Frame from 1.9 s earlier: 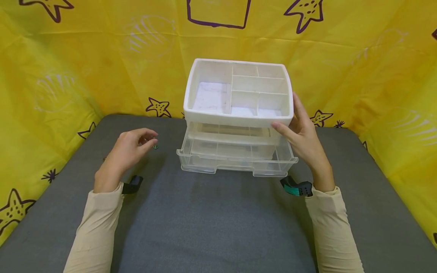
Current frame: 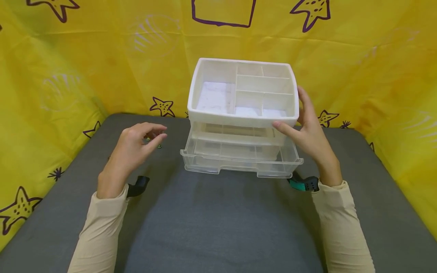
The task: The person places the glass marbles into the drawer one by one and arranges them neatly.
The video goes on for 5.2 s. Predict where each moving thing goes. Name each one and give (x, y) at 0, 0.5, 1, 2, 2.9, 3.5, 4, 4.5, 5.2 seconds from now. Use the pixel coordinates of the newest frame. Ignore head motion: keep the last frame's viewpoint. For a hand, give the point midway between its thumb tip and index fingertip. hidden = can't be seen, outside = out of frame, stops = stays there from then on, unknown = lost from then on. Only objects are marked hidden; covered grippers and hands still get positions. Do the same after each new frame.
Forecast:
dark glass marble: hidden hidden (176, 127) (216, 136) (231, 143) (232, 149) (238, 154) (244, 159) (244, 159)
left hand: (161, 134) (165, 134) (175, 130) (217, 140) (230, 147) (233, 154) (234, 154) (225, 138) (194, 127)

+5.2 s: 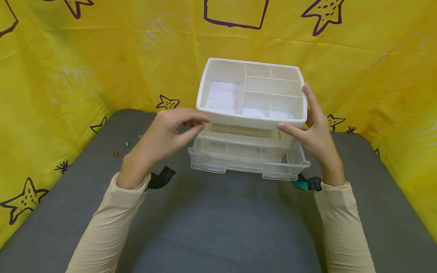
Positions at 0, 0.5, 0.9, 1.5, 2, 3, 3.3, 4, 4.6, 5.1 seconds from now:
left hand: (202, 125) (187, 127) (177, 131) (168, 138) (159, 142) (147, 150) (144, 154) (139, 158) (143, 159) (146, 154)

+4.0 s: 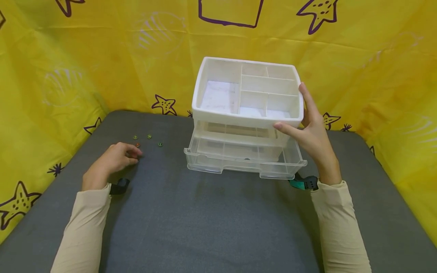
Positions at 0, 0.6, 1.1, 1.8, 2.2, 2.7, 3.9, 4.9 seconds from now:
left hand: (135, 159) (138, 160) (141, 155) (149, 149) (154, 145) (162, 145) (189, 141) (232, 145)

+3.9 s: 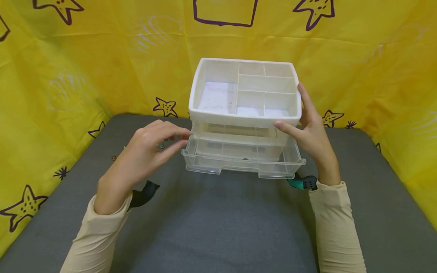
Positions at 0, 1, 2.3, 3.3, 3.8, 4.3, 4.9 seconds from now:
amber glass marble: hidden (226, 142) hidden (241, 157) stops
left hand: (185, 142) (228, 145) (235, 155) (235, 147) (221, 139) (209, 139) (191, 139)

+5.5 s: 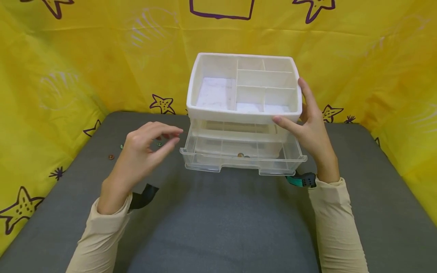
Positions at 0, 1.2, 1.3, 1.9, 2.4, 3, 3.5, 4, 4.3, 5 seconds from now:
left hand: (176, 138) (148, 133) (147, 135) (137, 145) (133, 151) (127, 157) (121, 162) (127, 163) (131, 164) (136, 159)

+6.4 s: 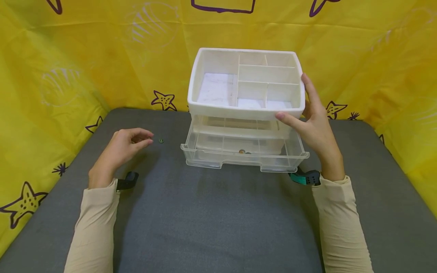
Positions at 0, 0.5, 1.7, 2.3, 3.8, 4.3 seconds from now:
left hand: (149, 140) (152, 137) (165, 133) (171, 133) (221, 137) (229, 141)

